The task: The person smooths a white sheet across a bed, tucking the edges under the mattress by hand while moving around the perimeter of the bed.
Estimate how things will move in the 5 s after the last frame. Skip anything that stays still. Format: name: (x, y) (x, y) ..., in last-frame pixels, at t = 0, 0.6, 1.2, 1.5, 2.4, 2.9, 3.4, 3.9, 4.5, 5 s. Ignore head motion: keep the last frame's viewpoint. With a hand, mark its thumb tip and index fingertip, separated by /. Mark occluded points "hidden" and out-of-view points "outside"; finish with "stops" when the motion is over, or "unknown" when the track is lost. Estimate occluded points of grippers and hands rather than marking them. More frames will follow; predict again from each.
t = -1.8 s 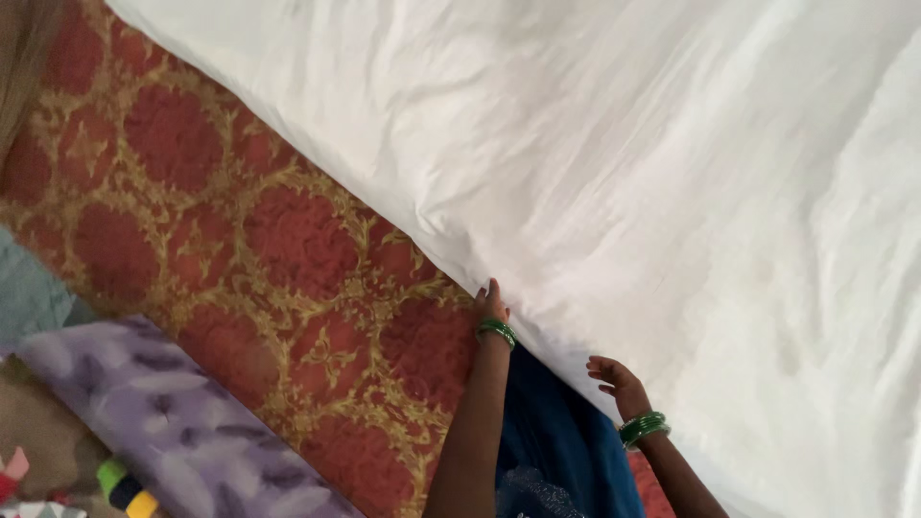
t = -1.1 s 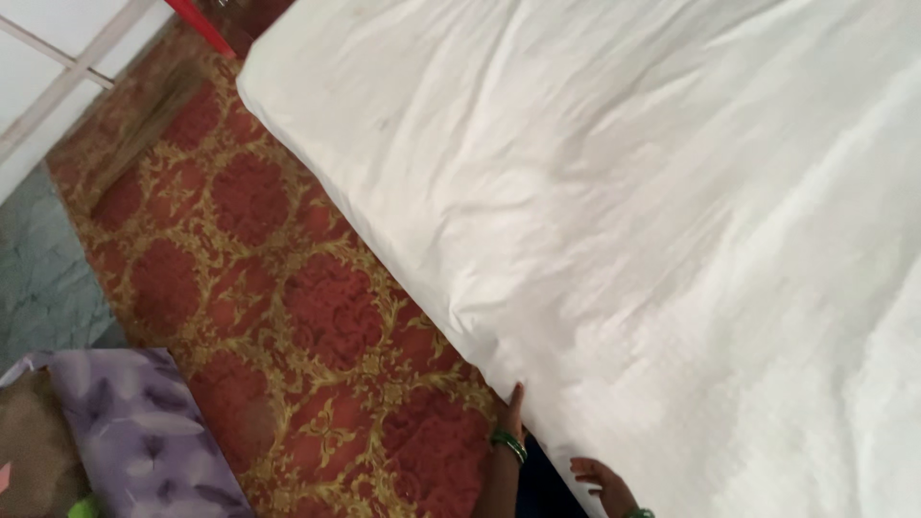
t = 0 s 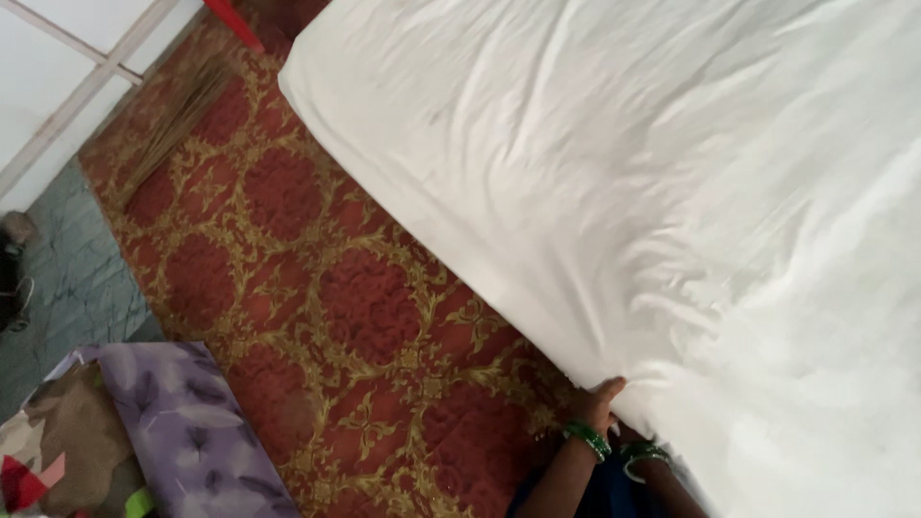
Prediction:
white bed sheet: (648, 201) (639, 226) (639, 185) (647, 182) (655, 190) (665, 223) (704, 247) (752, 320) (791, 401) (791, 428)
left hand: (622, 375)/(622, 373) (594, 386)/(594, 380) (589, 377)/(588, 384) (564, 364)/(559, 374) (554, 371)/(522, 369) (649, 425)/(641, 383) (653, 431)/(649, 388) (674, 452)/(660, 400) outside outside
right hand: (621, 443)/(603, 418) (611, 474)/(595, 435) (641, 435)/(623, 383) (627, 415)/(609, 366) (602, 420)/(600, 376) (628, 449)/(638, 413) (671, 503)/(679, 455) outside outside outside

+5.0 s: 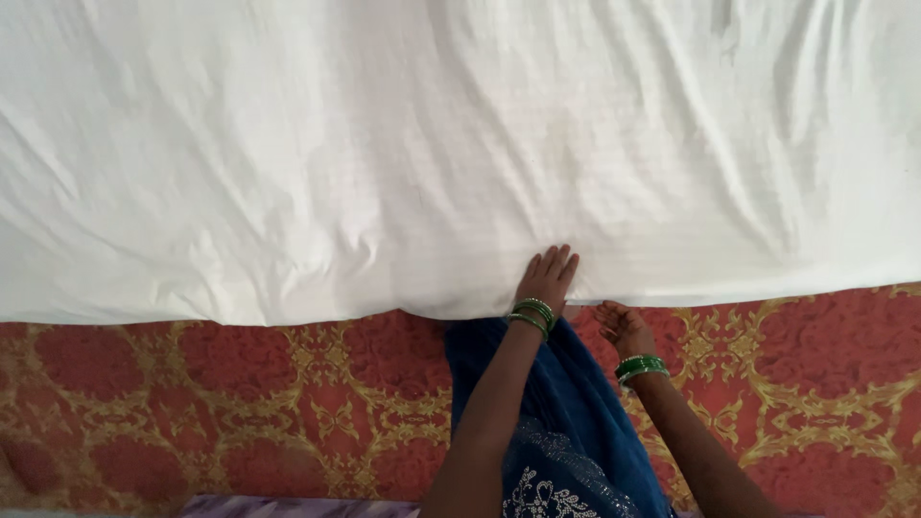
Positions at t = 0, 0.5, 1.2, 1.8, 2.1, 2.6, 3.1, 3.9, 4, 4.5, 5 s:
white bed sheet: (460, 155) (473, 161) (475, 168) (466, 175) (444, 182) (442, 176) (449, 174) (453, 176) (446, 163) (438, 144) (477, 159)
left hand: (559, 288)/(574, 254) (566, 279)/(579, 252) (571, 289)/(585, 263) (583, 282)/(600, 252) (584, 286)/(591, 266) (583, 294)/(597, 269) (600, 315)/(577, 261) (493, 269)/(449, 248) (494, 270)/(451, 249) (541, 280)/(505, 256) (601, 303)/(551, 273)
right hand: (624, 305)/(606, 301) (646, 303)/(622, 291) (619, 297)/(626, 294) (700, 224)/(674, 204) (686, 220)/(662, 200) (788, 251)/(772, 233) (804, 289)/(796, 275) (638, 283)/(631, 238) (635, 278)/(629, 234) (650, 287)/(631, 235) (687, 308)/(673, 260)

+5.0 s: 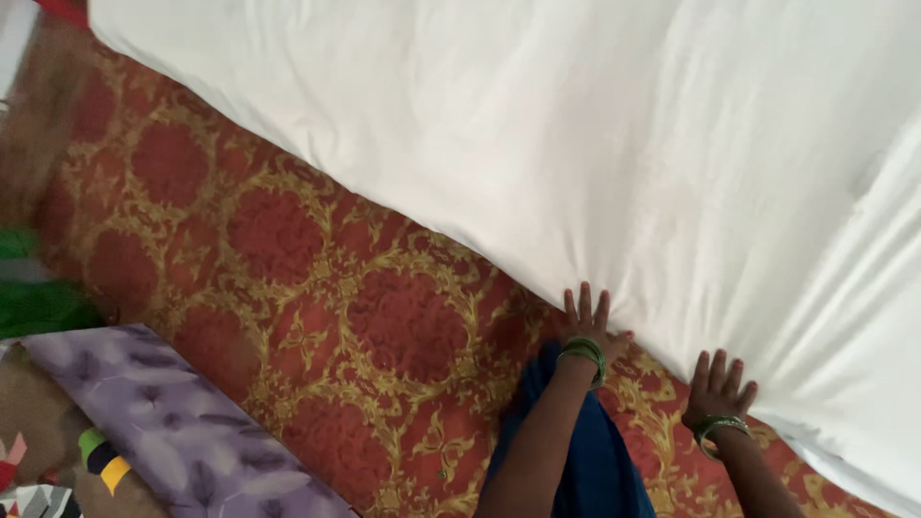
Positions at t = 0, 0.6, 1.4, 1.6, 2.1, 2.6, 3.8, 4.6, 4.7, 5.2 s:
white bed sheet: (604, 165) (614, 202) (663, 231) (689, 245) (772, 269) (789, 282) (828, 312) (812, 319) (811, 316) (806, 300)
left hand: (632, 330)/(603, 287) (629, 333)/(600, 291) (631, 335)/(602, 294) (629, 335)/(598, 293) (632, 335)/(598, 294) (692, 401)/(674, 387) (903, 452)/(833, 434) outside/(915, 447) outside outside
right hand: (694, 396)/(707, 346) (683, 401)/(706, 355) (685, 403)/(708, 357) (678, 405)/(707, 357) (821, 436)/(796, 378) outside/(889, 454) outside outside outside outside

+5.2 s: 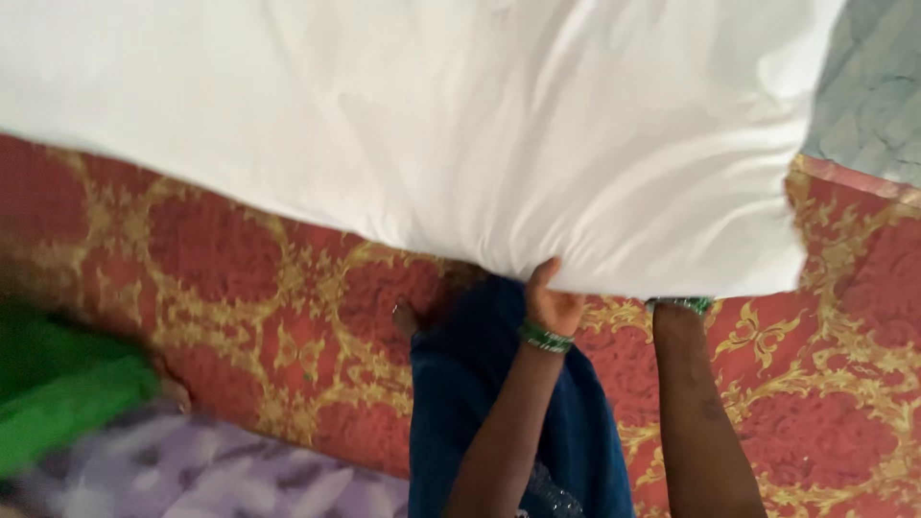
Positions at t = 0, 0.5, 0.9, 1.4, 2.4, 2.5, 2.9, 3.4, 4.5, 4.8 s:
white bed sheet: (446, 122) (429, 32) outside outside outside outside outside outside outside outside
left hand: (555, 260)/(560, 244) (547, 272)/(555, 264) (546, 264)/(551, 256) (548, 277)/(511, 296) (530, 214)/(518, 165) (530, 212)/(519, 164) (531, 212)/(520, 164) (532, 227)/(520, 182) outside outside/(848, 507)
right hand: (713, 230)/(681, 197) (787, 224)/(756, 184) (742, 306)/(717, 273) (717, 321)/(760, 315) (653, 283)/(698, 247) (651, 283)/(695, 247) (646, 283)/(695, 244) (650, 317)/(682, 267) outside outside

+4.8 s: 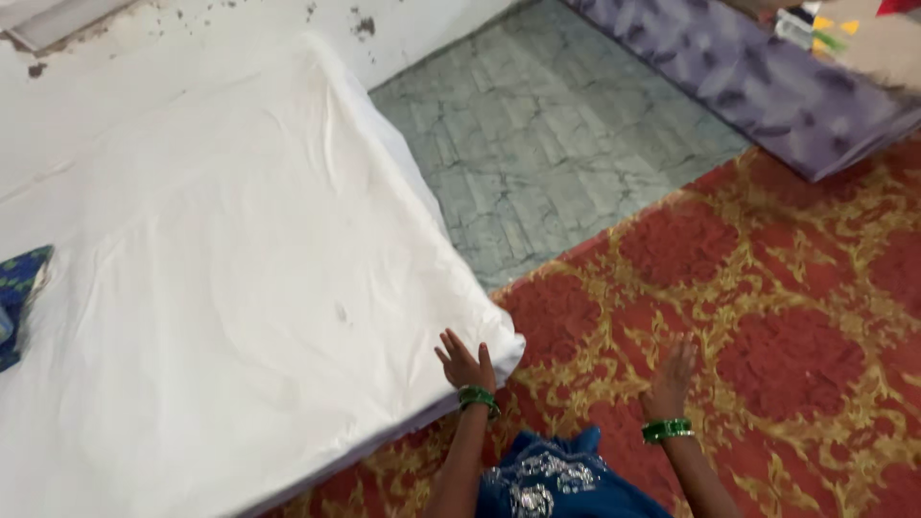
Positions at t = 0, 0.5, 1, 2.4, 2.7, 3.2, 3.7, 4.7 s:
left hand: (484, 342)/(444, 329) (487, 289)/(451, 275) (509, 243)/(473, 230) (459, 196)/(423, 203) (430, 200)/(398, 216) (409, 202)/(387, 226) (441, 234)/(437, 264) (416, 327)/(413, 340)
right hand: (659, 380)/(682, 334) (633, 324)/(650, 273) (628, 252)/(642, 205) (536, 131)/(521, 95) (493, 140)/(469, 109) (436, 120)/(407, 98) (423, 154)/(385, 148) (346, 271)/(307, 294)

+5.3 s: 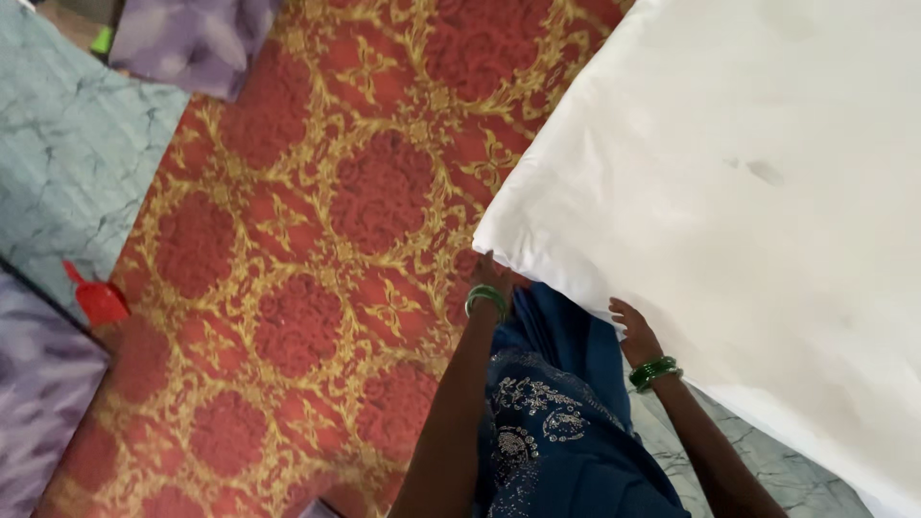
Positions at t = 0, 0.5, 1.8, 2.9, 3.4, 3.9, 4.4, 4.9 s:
white bed sheet: (748, 201) (734, 178) (646, 215) (632, 204) (626, 193) (644, 178) (687, 200) (703, 219)
left hand: (510, 267)/(489, 246) (528, 235)/(496, 210) (582, 219)/(568, 204) (523, 218)/(511, 199) (519, 223)/(507, 202) (571, 191)/(558, 155) (567, 195)/(560, 163) (564, 196)/(556, 165)
right hand: (621, 341)/(611, 300) (653, 292)/(625, 261) (569, 273)/(559, 243) (547, 265)/(547, 240) (513, 281)/(509, 247) (563, 205)/(600, 179) (623, 274)/(638, 236) (712, 331)/(733, 298)

